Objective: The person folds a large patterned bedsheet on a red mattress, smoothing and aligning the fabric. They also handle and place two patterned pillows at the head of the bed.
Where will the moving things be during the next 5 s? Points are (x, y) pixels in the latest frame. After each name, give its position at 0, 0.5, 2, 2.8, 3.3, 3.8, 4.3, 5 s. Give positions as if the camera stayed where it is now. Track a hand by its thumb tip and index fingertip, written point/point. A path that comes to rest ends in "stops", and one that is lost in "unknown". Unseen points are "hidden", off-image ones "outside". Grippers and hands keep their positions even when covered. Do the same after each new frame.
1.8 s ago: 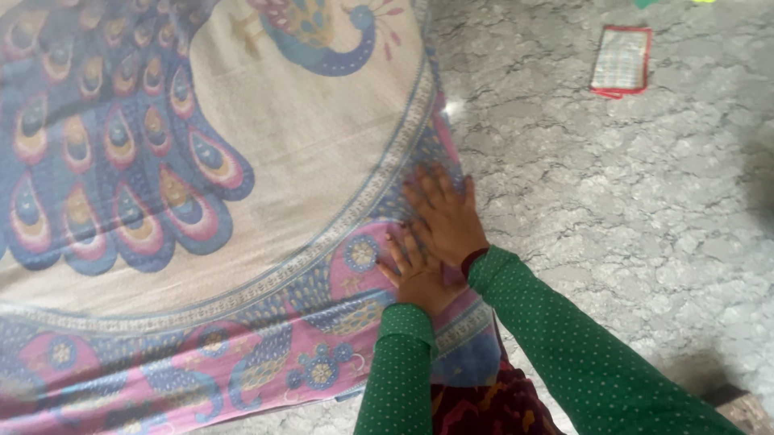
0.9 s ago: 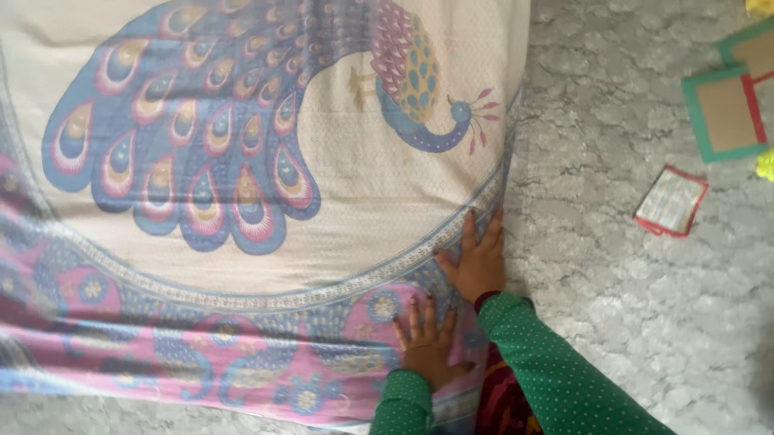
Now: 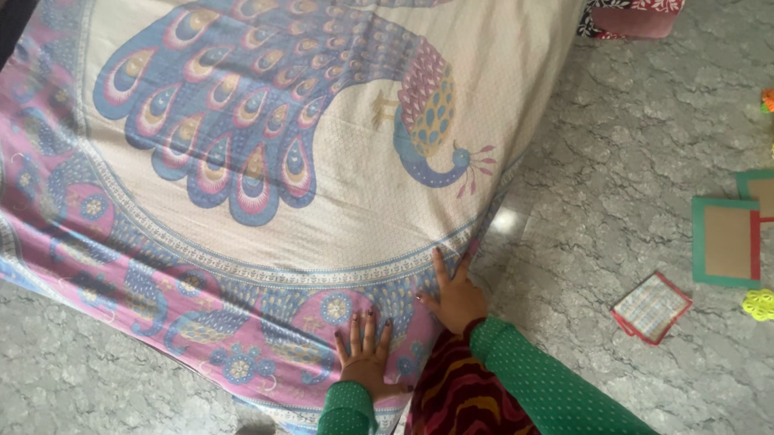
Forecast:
peacock-print bedsheet: (290, 145) (287, 100) (344, 87) (352, 52) outside outside outside outside
left hand: (410, 390)/(386, 320) (407, 341)/(384, 305) (467, 179)/(479, 171) (529, 70)/(491, 49) (538, 81)/(500, 50) (537, 98)/(495, 74) (533, 15)/outside outside
right hand: (420, 297)/(440, 249) (461, 230)/(471, 224) (533, 70)/(517, 91) (529, 50)/(536, 82) (524, 27)/outside outside outside outside

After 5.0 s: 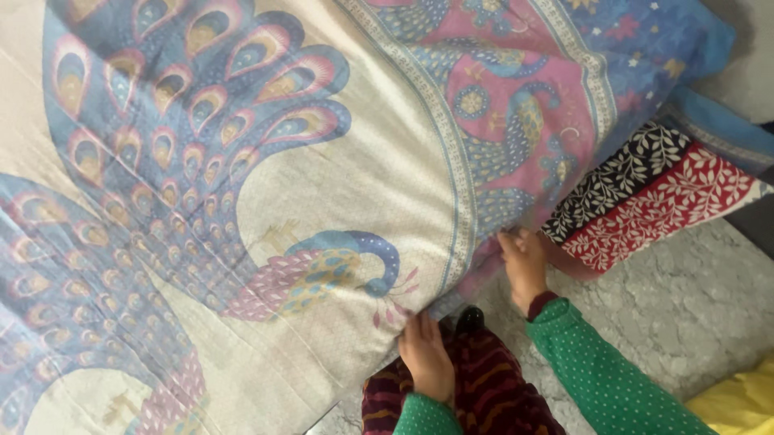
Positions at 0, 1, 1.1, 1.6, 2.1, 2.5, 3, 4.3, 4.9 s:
peacock-print bedsheet: (254, 211) (288, 152) (293, 140) (291, 81) (340, 47) (352, 49) (365, 52) (374, 58) (401, 35)
left hand: (405, 318)/(410, 306) (383, 311)/(397, 293) (391, 301)/(421, 293) (516, 192)/(496, 143) (523, 193)/(503, 150) (525, 190)/(504, 144) (573, 157)/(576, 112) (580, 143)/(589, 109) (659, 132)/(665, 70)
right hand: (505, 234)/(509, 232) (506, 203)/(502, 197) (507, 205)/(507, 195) (540, 174)/(548, 169) (652, 83)/(681, 83) (692, 49)/(689, 63) (711, 63)/(731, 63) (683, 19)/(689, 8) (674, 25)/outside

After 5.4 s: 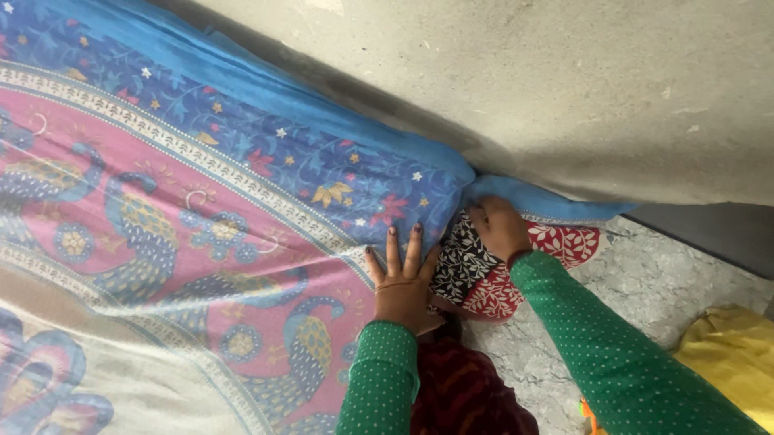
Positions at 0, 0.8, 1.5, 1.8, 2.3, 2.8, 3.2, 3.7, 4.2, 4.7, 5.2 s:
red and black leaf-print pillow: (496, 263) (501, 261) (549, 319) (592, 424) outside hidden (65, 201) (242, 228) (247, 199) (249, 201) (260, 209)
blue patterned pillow: (538, 203) (538, 203) (538, 203) (538, 203) (538, 203) (538, 203) (538, 203) (538, 203) (538, 203) (538, 203) (520, 241)
left hand: (441, 323)/(436, 244) (443, 315)/(435, 244) (444, 315)/(436, 247) (439, 317)/(429, 281) outside outside (157, 259)/(150, 220) (311, 321)/(267, 266) (399, 360)/(397, 263) (440, 342)/(475, 277) (448, 324)/(487, 284)
right hand: (471, 217)/(478, 198) (481, 256)/(489, 225) (540, 326)/(532, 301) outside/(615, 415) outside unknown

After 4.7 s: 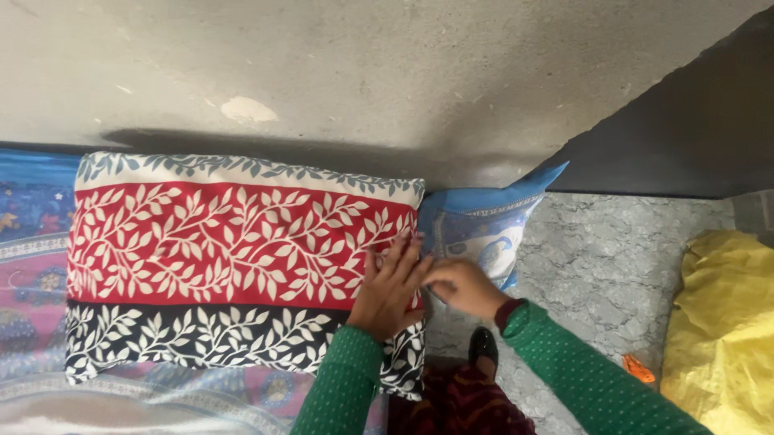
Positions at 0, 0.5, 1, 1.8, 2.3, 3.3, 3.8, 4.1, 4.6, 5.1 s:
blue patterned pillow: (478, 232) (472, 228) (472, 232) (501, 280) (672, 365) outside outside outside outside outside
left hand: (425, 316)/(427, 253) (431, 305)/(447, 262) (430, 307)/(444, 261) (436, 308)/(444, 253) (512, 349)/(489, 272) (123, 422)/(79, 401) (138, 309)/(112, 259) (90, 294)/outside outside outside
right hand: (430, 290)/(419, 282) (461, 237)/(459, 202) (471, 235)/(468, 208) (504, 294)/(505, 283) (667, 351)/(672, 319) outside (288, 322)/(245, 246) (236, 260)/(226, 197) outside outside

